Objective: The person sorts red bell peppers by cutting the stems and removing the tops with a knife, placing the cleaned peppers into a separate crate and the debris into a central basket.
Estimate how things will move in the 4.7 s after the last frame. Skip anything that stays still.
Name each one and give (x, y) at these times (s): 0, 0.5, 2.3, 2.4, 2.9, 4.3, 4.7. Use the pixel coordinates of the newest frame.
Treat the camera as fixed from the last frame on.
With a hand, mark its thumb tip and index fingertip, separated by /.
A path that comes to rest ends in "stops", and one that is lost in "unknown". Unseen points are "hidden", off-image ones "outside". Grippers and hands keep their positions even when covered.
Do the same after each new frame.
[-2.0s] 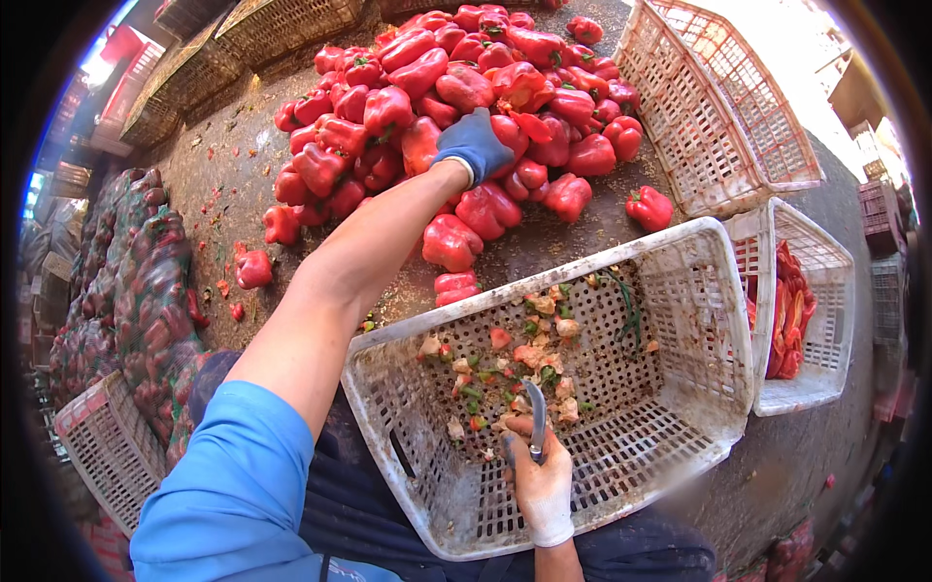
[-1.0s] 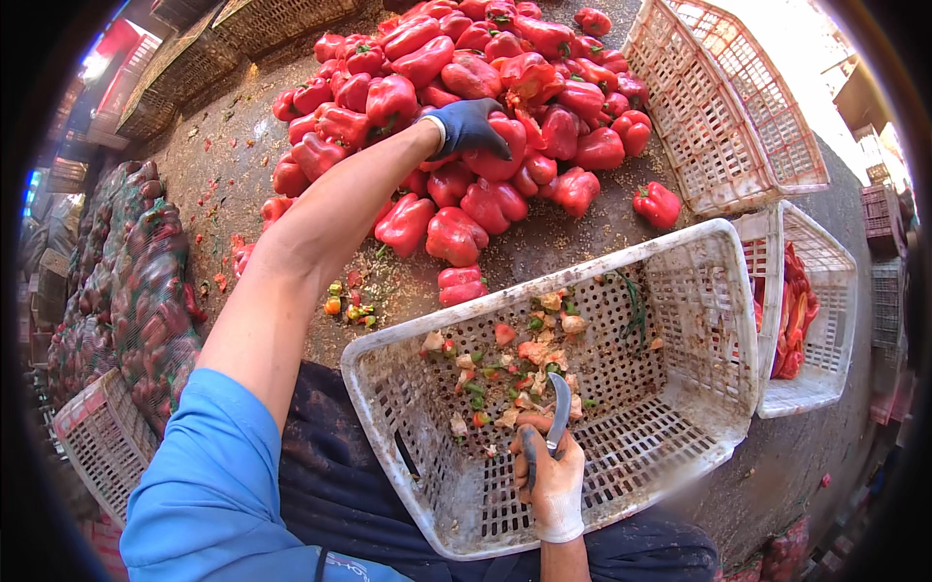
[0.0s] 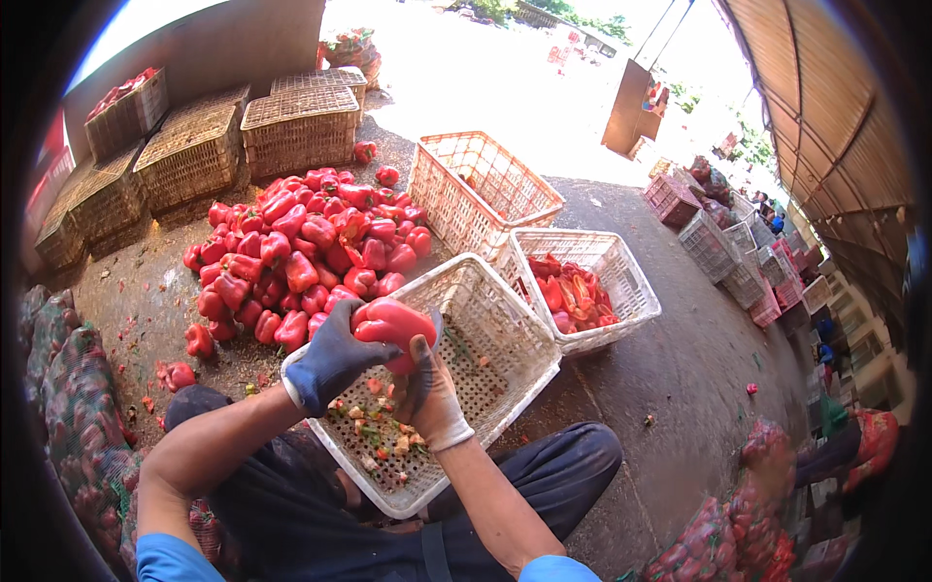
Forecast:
curved knife: (435, 329) (446, 334) (430, 347) (427, 345) (407, 343) (459, 324) (469, 373)
red bell pepper: (393, 332) (417, 361) (388, 344) (394, 340) (389, 331) (407, 367) (342, 322)
left hand: (393, 350)/(370, 310) (412, 406)/(410, 365) (383, 351)/(354, 319) (384, 350)/(356, 318) (387, 356)/(349, 321) (374, 363)/(388, 334) (328, 317)/(332, 288)
right hand: (423, 335)/(403, 337) (426, 374)/(421, 342) (419, 372)/(419, 332) (416, 374)/(416, 331) (404, 367)/(406, 321) (442, 349)/(422, 350) (444, 381)/(439, 380)

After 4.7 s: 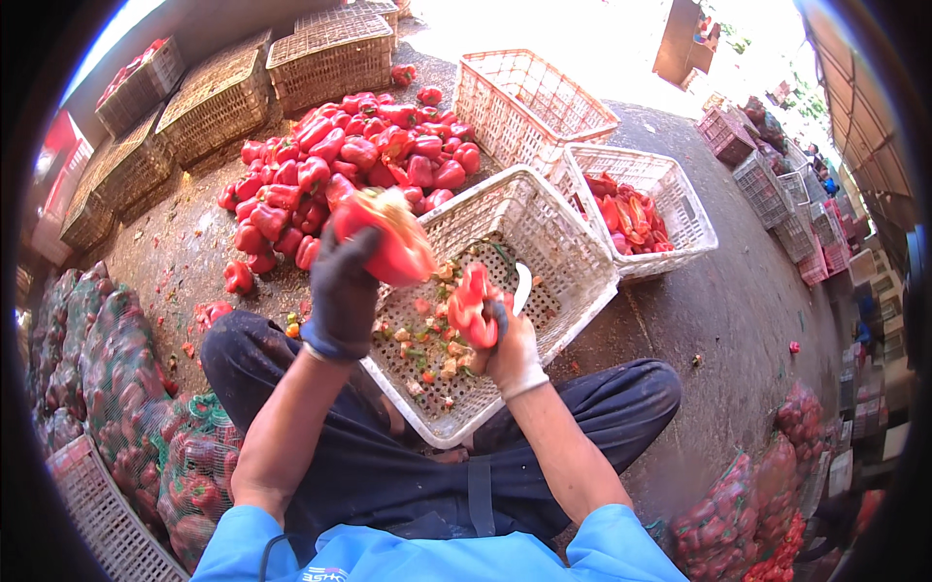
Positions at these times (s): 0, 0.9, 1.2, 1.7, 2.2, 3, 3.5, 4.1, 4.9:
curved knife: (521, 290) (484, 263) (476, 269) (488, 267) (527, 239) (483, 303) (458, 336) (466, 335) (481, 306)
red bell pepper: (384, 239) (463, 300) (468, 306) (468, 300) (444, 289) (511, 220) (637, 186) stops
broken red bell pepper: (393, 144) (393, 144) (393, 144) (393, 144) (393, 144) (393, 144) (393, 144) (382, 155) (357, 153)
left hand: (367, 227)/(372, 197) (462, 325)/(466, 265) (475, 335)/(467, 266) (463, 313)/(457, 295) (444, 316)/(435, 288) (555, 243)/(534, 249) (400, 145)/(382, 136) (401, 180)/(387, 188) (351, 157)/(346, 154)
right hand: (495, 298)/(489, 297) (469, 284)/(469, 294) (465, 290)/(460, 300) (457, 301)/(469, 290) (527, 254)/(490, 270) (467, 302)/(468, 326) (442, 361)/(461, 349) (453, 346)/(459, 347) (465, 319)/(464, 328)

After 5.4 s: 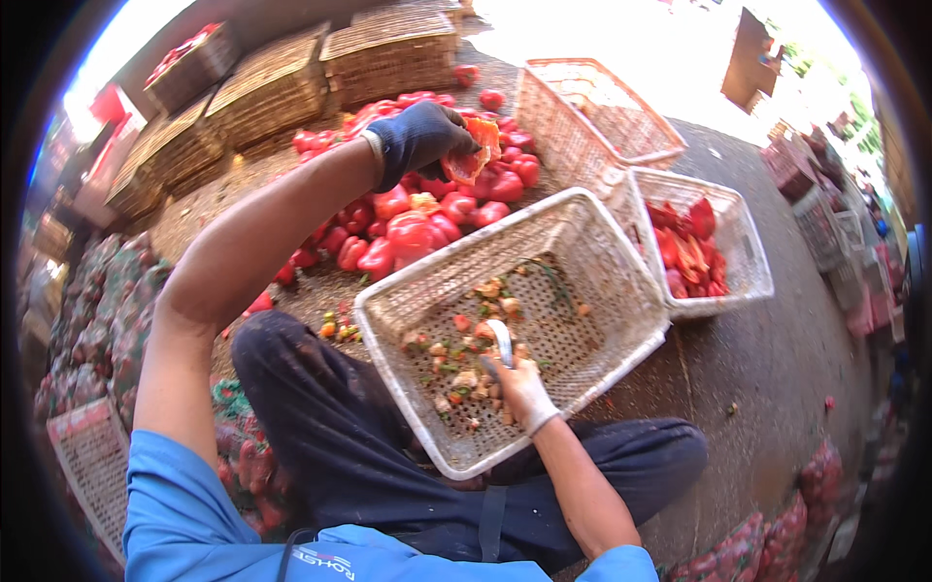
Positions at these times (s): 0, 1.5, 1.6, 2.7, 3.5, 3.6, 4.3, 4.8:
curved knife: (502, 342) (499, 343) (497, 342) (553, 270) (571, 317) (569, 311) (546, 303) (548, 291)
broken red bell pepper: (472, 150) (408, 233) (401, 228) (464, 322) (538, 332) (538, 330) (510, 313) (516, 320)
left hand: (479, 143)/(473, 147) (418, 229)/(402, 226) (412, 221)/(399, 218) (467, 327)/(478, 315) (631, 223)/(601, 194) (571, 284)/(546, 265) (509, 313)/(503, 313) (498, 301)/(500, 307)
right hand: (485, 355)/(484, 363) (481, 354)/(477, 362) (482, 353)/(477, 360) (526, 303)/(516, 289) (542, 330)/(538, 334) (544, 326)/(535, 330) (513, 310)/(513, 317) (546, 302)/(514, 325)

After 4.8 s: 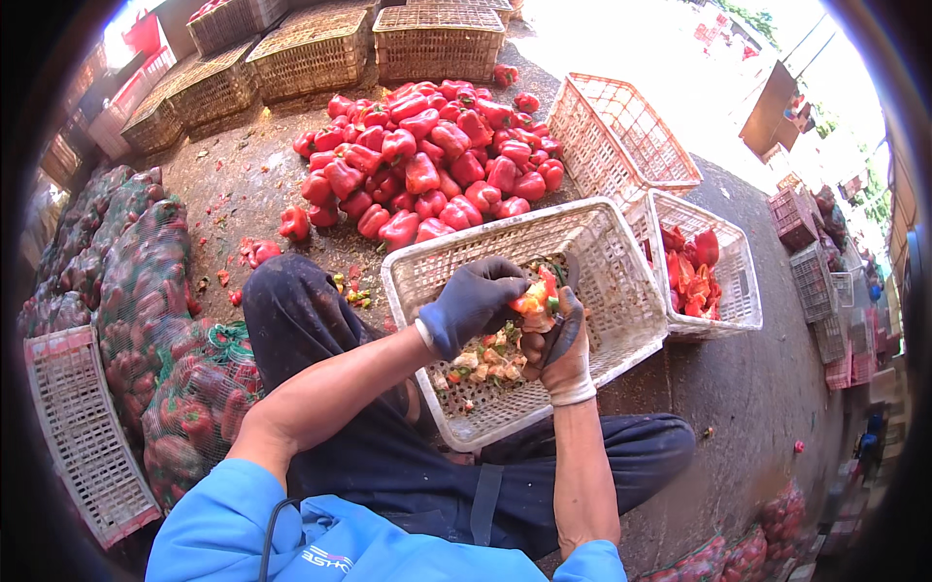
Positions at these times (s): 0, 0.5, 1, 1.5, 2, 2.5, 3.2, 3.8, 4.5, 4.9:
curved knife: (571, 276) (536, 289) (543, 284) (568, 277) (558, 293) (524, 322) (498, 334) (547, 269) (570, 289) (558, 297)
broken red bell pepper: (536, 300) (512, 288) (507, 282) (512, 298) (477, 260) (685, 169) hidden hidden hidden hidden
red bell pepper: (421, 173) (421, 173) (421, 173) (421, 173) (421, 173) (421, 173) (414, 171) (470, 235) (514, 298) (527, 273)
left hand: (524, 278)/(524, 285) (525, 287)/(517, 298) (518, 284)/(512, 294) (512, 274)/(510, 291) (493, 243)/(492, 261) (526, 110)/(521, 113) (435, 177)/(406, 180) (469, 229)/(483, 226) (530, 288)/(546, 229) (528, 297)/(520, 228)
right hand: (567, 286)/(534, 304) (511, 312)/(514, 300) (516, 297)/(525, 293) (549, 293)/(535, 289) (541, 304)/(537, 311) (507, 332)/(509, 333) (486, 344)/(492, 341) (541, 271)/(521, 269) (558, 303)/(528, 310) (569, 295)/(514, 294)

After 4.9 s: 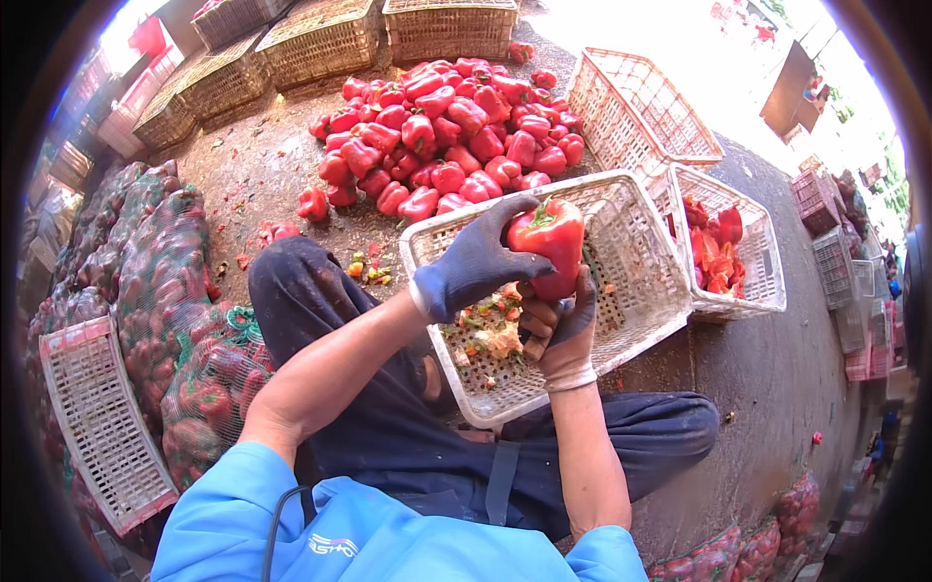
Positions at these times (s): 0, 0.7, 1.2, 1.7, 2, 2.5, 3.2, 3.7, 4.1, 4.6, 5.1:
curved knife: (580, 269) (556, 257) (543, 248) (550, 251) (532, 259) (527, 316) (578, 240) (626, 246) (669, 264) (586, 253) (558, 252)
red bell pepper: (548, 244) (506, 237) (511, 234) (503, 231) (509, 235) (481, 216) (525, 288) (527, 261) (489, 228) (522, 267) (533, 286)
left hand: (549, 268)/(540, 199) (513, 255)/(498, 214) (515, 251)/(497, 213) (507, 246)/(493, 211) (511, 251)/(497, 215) (483, 212)/(465, 195) (512, 284)/(520, 249) (504, 248)/(508, 202) (471, 210)/(481, 184) (524, 287)/(524, 233) (538, 318)/(536, 251)
right hand: (591, 267)/(535, 266) (543, 286)/(550, 245) (531, 274)/(544, 232) (541, 280)/(548, 232) (522, 289)/(534, 246) (534, 330)/(533, 313) (535, 276)/(541, 249) (586, 267)/(586, 252) (662, 272)/(657, 265) (566, 268)/(561, 266) (533, 278)/(537, 284)

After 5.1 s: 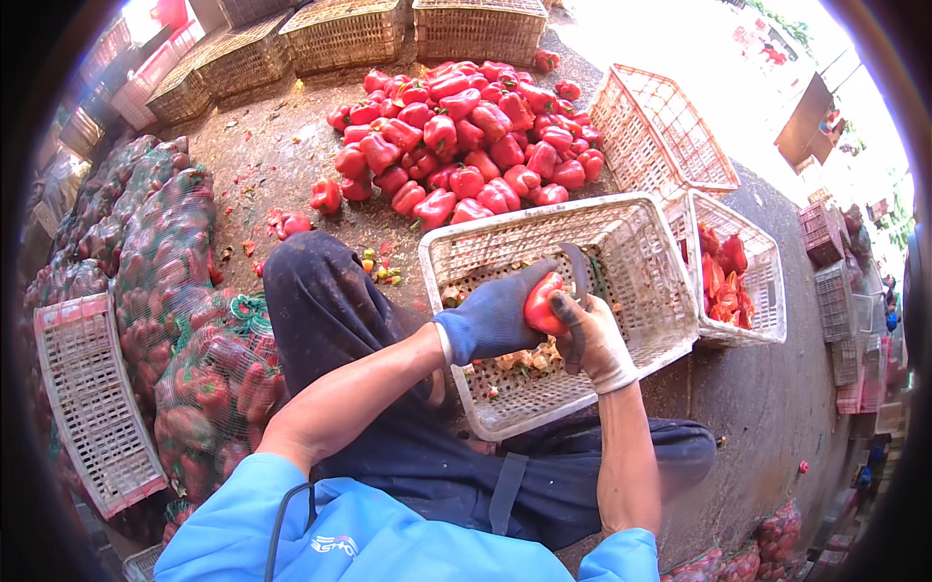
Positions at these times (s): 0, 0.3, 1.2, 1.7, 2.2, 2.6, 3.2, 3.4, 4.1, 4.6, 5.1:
curved knife: (578, 272) (587, 275) (616, 276) (748, 293) (740, 278) (710, 304) (715, 305) (713, 302) (691, 211) (625, 213) (618, 245)
red bell pepper: (548, 303) (548, 303) (531, 287) (679, 291) (736, 281) stops
split red bell pepper: (515, 112) (515, 112) (515, 112) (515, 112) (515, 112) (515, 112) (523, 129) (525, 123) (542, 138) (568, 240) (562, 273)
left hand: (552, 336)/(556, 269) (545, 319)/(548, 289) (543, 318)/(540, 276) (582, 295)/(579, 226) (483, 135)/(481, 111) (510, 113)/(513, 89) (510, 130)/(506, 114) (509, 120)/(514, 110) (508, 130)/(527, 119) (531, 217)/(559, 165) (552, 245)/(559, 222)
right hand: (553, 296)/(554, 301) (546, 301)/(558, 290) (583, 297)/(582, 283) (718, 299)/(713, 311) (722, 282)/(725, 285) (707, 305)/(713, 301) (709, 308)/(711, 302) (707, 304)/(710, 300) (669, 218)/(670, 212) (592, 233)/(585, 228) (587, 267)/(582, 265)

